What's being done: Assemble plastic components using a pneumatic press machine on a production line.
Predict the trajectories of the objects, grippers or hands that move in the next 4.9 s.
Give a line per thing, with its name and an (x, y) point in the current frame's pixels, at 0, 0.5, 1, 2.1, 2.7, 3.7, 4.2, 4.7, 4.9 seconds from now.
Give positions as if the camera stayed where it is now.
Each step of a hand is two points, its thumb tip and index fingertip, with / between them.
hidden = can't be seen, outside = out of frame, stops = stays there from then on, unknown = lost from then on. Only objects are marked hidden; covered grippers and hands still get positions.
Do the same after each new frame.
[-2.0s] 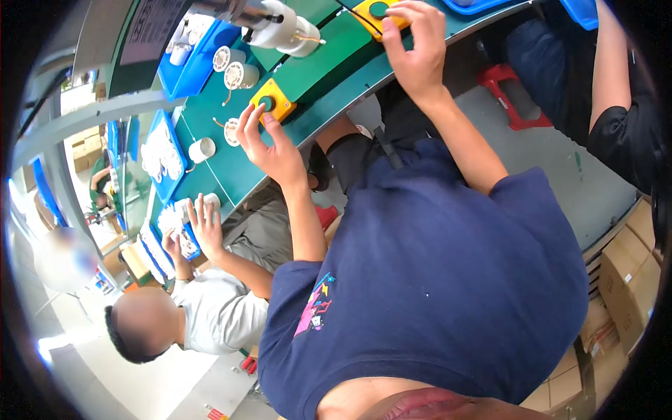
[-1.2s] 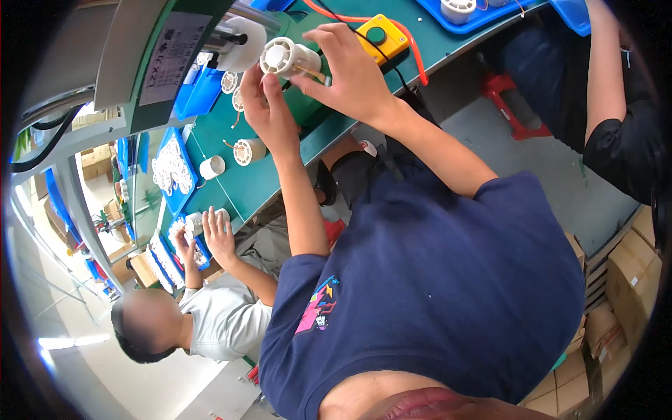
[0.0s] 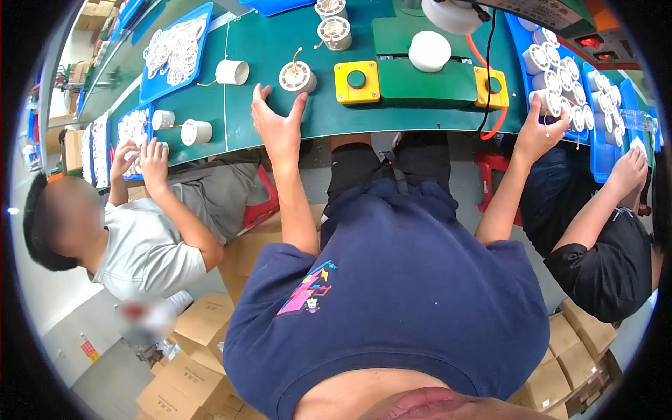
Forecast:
white cylindrical plastic part with wire: (196, 132) (196, 132) (196, 132) (260, 93) (407, 34) (432, 42) (434, 48) stops
left hand: (305, 94)/(257, 86) (314, 82)/(272, 74) (221, 127)/(192, 149) (268, 104)/(234, 94) (417, 50)/(382, 8) (443, 60)/(413, 15) (351, 77)/(336, 58) (351, 79)/(340, 61) (345, 78)/(336, 62)
right hand: (534, 94)/(560, 105) (524, 94)/(555, 103) (529, 97)/(557, 110) (518, 111)/(553, 115) (493, 86)/(498, 82) (496, 69)/(501, 66) (487, 83)/(492, 80) (491, 89)/(492, 88) (499, 88)/(502, 84)

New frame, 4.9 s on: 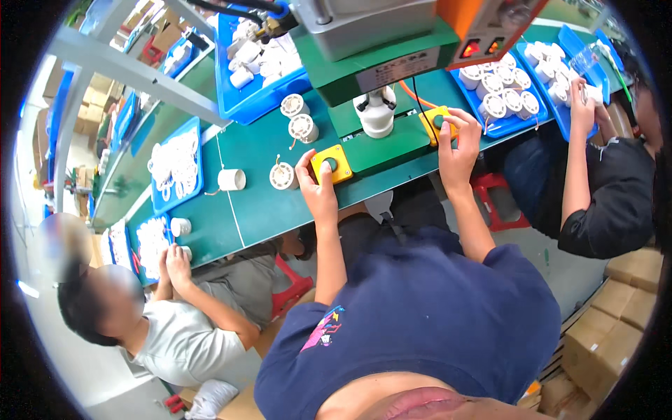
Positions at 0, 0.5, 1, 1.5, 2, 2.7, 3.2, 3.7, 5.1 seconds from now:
white cylindrical plastic part with wire: (377, 120) (377, 120) (378, 111) (378, 111) (428, 119) (496, 110) stops
white cylindrical plastic part with wire: hidden hidden (244, 214) (244, 214) (244, 214) (244, 214) (244, 214) (247, 211) (364, 95)
left hand: (325, 162)/(314, 149) (324, 158)/(315, 147) (327, 165)/(311, 155) (333, 179)/(314, 167) (331, 181)/(312, 170) (337, 189)/(318, 175) (268, 217)/(235, 230) (259, 206)/(231, 210) (380, 118)/(350, 92)
right hand: (448, 123)/(450, 117) (400, 102)/(397, 94) (370, 127)/(384, 91) (366, 122)/(381, 89) (414, 133)/(438, 98) (488, 108)/(507, 101) (488, 110)/(512, 100) (500, 123)/(510, 118) (448, 134)/(449, 127)

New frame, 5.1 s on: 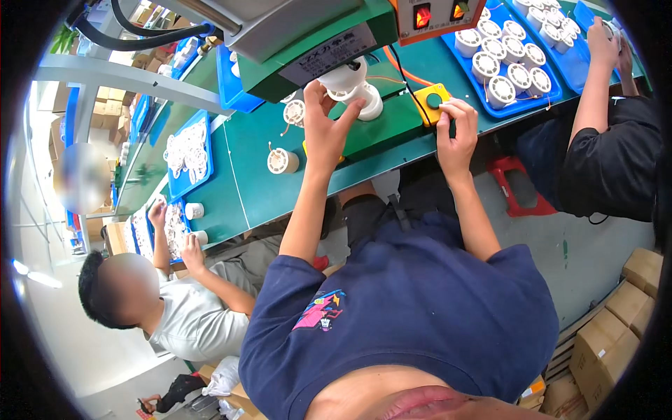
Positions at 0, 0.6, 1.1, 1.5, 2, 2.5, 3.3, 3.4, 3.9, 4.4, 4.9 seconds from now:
white cylindrical plastic part with wire: (344, 80) (357, 94) (363, 100) (363, 100) (363, 100) (363, 100) (368, 91) (381, 80) (492, 97) (502, 86) (500, 91)
white cylindrical plastic part with wire: hidden hidden hidden hidden hidden hidden (240, 211) (240, 211) (240, 211) (240, 211) (248, 194)
left hand: (365, 101)/(333, 77) (371, 109)/(338, 80) (316, 142)/(303, 130) (325, 145)/(317, 129) (321, 146)/(311, 132) (321, 146)/(312, 133) (326, 187)/(312, 176) (314, 198)/(304, 190) (276, 210)/(251, 217) (255, 205)/(231, 223) (266, 184)/(235, 193)
right hand: (444, 113)/(444, 106) (441, 112)/(445, 103) (427, 112)/(436, 102) (430, 110)/(436, 102) (436, 109)/(441, 101) (389, 96)/(386, 89) (353, 109)/(367, 72) (357, 97)/(376, 63) (478, 100)/(505, 90) (489, 88)/(515, 76) (507, 106)/(520, 99)

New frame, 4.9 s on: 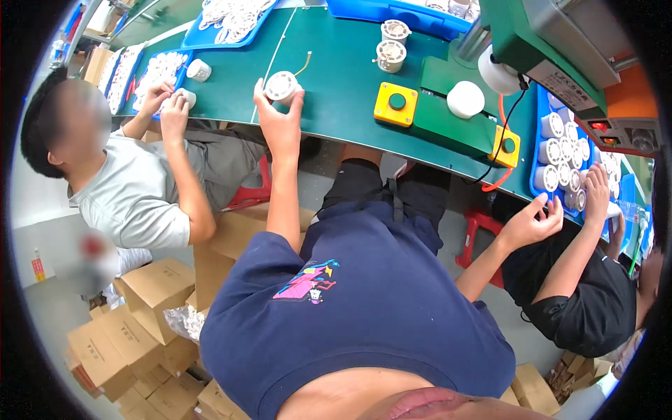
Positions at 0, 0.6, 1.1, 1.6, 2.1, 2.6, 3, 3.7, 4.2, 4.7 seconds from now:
white cylindrical plastic part with wire: (282, 88) (454, 78) (478, 90) (475, 93) (470, 101) (470, 101) (470, 101) (477, 98) (547, 181) (551, 172)
left hand: (303, 91)/(261, 79) (456, 100)/(433, 46) (476, 106)/(462, 56) (477, 110)/(462, 60) (401, 97)/(386, 70) (386, 96)/(380, 77) (386, 95)/(379, 79) (387, 95)/(379, 79) (384, 93)/(376, 75) (387, 99)/(379, 81)
right hand: (544, 192)/(555, 196) (501, 140)/(510, 136) (502, 146)/(509, 141) (503, 146)/(507, 142) (504, 149)/(509, 147) (502, 151)/(507, 149) (454, 112)/(482, 102) (453, 97)/(493, 93) (523, 172)/(539, 187) (532, 158)/(543, 177)

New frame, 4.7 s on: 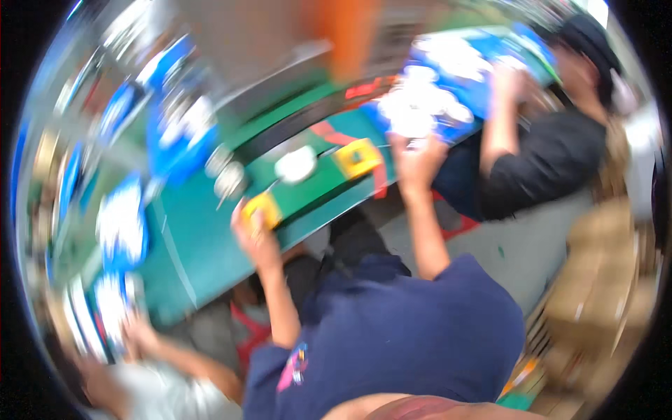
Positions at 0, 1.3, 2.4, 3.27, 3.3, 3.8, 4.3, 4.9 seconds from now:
white cylindrical plastic part with wire: hidden hidden (178, 126) (178, 197) (178, 196) (196, 184) stops
left hand: (257, 211)/(244, 201) (206, 105)/(194, 102) (201, 127)/(187, 114) (190, 196)/(170, 185) (193, 195)/(170, 185) (190, 124)/(175, 121) (196, 115)/(180, 118) (188, 102)/(167, 99)
right hand: (394, 135)/(417, 135) (407, 137)/(432, 125) (406, 136)/(430, 125) (406, 134)/(431, 123) (406, 134)/(432, 123) stops

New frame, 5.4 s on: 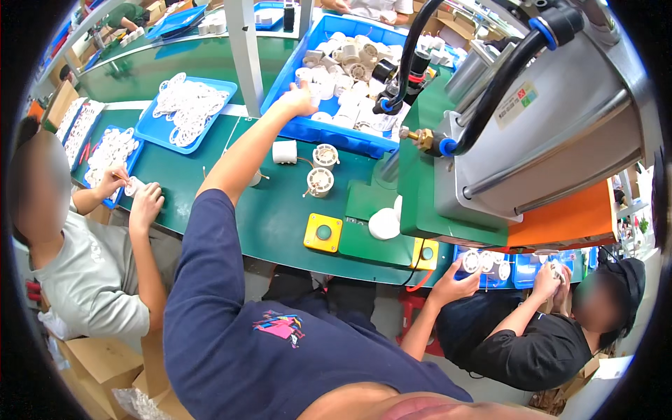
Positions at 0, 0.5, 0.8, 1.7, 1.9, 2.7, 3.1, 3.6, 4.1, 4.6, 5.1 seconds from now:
white cylindrical plastic part with wire: (285, 152) (285, 152) (285, 152) (285, 141) (271, 150) (257, 152) stops
white cylindrical plastic part with wire: (311, 97) (316, 64) (232, 106) (233, 145) stops
white cylindrical plastic part with wire: hidden (304, 92) (223, 138) (212, 181) stops
white cylindrical plastic part with wire: (319, 182) (319, 182) (319, 182) (319, 182) (319, 182) (312, 163) (292, 163) (263, 165) (266, 170) (269, 175) hidden
white cylindrical plastic part with wire: (326, 157) (326, 157) (326, 157) (326, 157) (326, 157) (331, 139) (293, 137) (285, 137) (273, 146) hidden hidden
white cylindrical plastic part with wire: hidden hidden hidden hidden hidden hidden hidden hidden (343, 116) (314, 131) (304, 146)
left hand: (312, 111)/(300, 85) (320, 71)/(296, 52) (246, 107)/(221, 94) (285, 150)/(283, 133) (271, 156)/(266, 140) (334, 156)/(328, 137) (291, 154)/(292, 136) (305, 174)/(300, 153) (358, 113)/(359, 93) (321, 141)/(316, 113) (303, 157)/(303, 131)

